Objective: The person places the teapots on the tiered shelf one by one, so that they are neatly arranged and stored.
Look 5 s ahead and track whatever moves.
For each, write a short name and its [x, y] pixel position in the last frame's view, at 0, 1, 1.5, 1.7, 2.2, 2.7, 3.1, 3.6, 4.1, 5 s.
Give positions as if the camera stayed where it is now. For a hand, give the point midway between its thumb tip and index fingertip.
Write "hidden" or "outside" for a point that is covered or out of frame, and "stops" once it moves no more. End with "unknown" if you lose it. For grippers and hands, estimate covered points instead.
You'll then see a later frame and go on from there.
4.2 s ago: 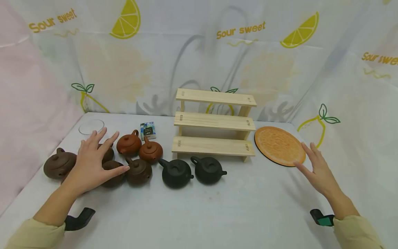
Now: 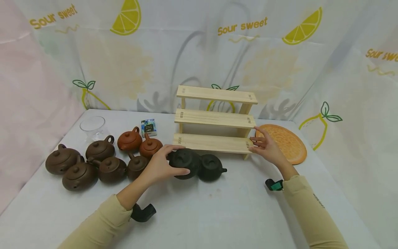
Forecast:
black teapot: [185, 163] [209, 127] [220, 110] [222, 102] [226, 93] [227, 93] [227, 93] [231, 92] [236, 91] [236, 91]
left hand: [184, 160] [208, 123] [220, 105] [222, 96] [226, 88] [224, 85] [228, 90] [229, 89] [232, 89] [215, 108]

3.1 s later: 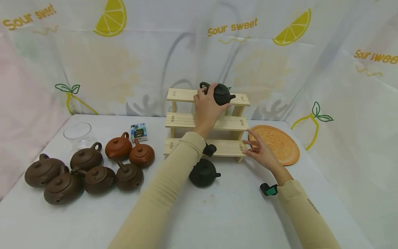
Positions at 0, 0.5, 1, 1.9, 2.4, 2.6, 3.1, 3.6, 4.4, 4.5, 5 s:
black teapot: [219, 95] [223, 94] [228, 92] stops
left hand: [220, 92] [221, 91] [224, 91] [207, 112] [194, 147] [195, 160] [202, 171] [202, 174] [206, 179] [205, 179] [203, 173]

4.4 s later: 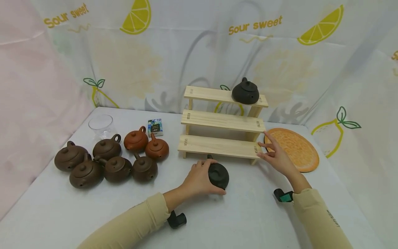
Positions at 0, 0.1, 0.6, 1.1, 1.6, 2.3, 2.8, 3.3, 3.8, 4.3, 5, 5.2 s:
black teapot: [216, 176] [215, 177] [216, 170] [218, 139] [221, 114] [223, 93] [220, 92] [220, 92] [220, 91] stops
left hand: [218, 178] [217, 178] [216, 172] [218, 140] [221, 114] [224, 89] [220, 87] [220, 91] [221, 89] [224, 89] [221, 91] [212, 94]

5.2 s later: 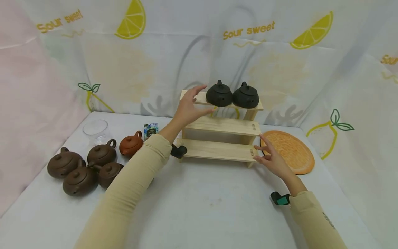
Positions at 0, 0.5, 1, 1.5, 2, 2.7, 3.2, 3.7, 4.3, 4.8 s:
small dark brown teapot: [138, 174] [138, 174] [138, 174] [138, 174] [138, 175] [141, 178] [156, 181] [157, 180] [158, 180] [162, 171]
left hand: [207, 97] [182, 111] [155, 128] [143, 147] [142, 173] [145, 183] [160, 187] [158, 183] [156, 180] [158, 169]

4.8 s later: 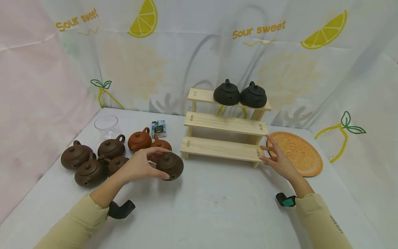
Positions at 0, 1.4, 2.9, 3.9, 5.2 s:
small dark brown teapot: [169, 166] [192, 97] [201, 88] stops
left hand: [166, 165] [189, 93] [201, 86] [185, 94] [158, 143]

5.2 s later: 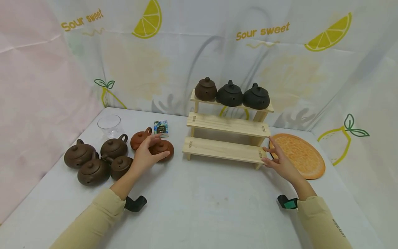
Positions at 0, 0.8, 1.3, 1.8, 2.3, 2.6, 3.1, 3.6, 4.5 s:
reddish clay teapot: [162, 150] [164, 150] [165, 149] [164, 143] [170, 132] [182, 126] [204, 125] [219, 124] [245, 123]
left hand: [161, 143] [164, 149] [165, 149] [164, 142] [171, 132] [182, 127] [204, 125] [220, 124] [247, 122]

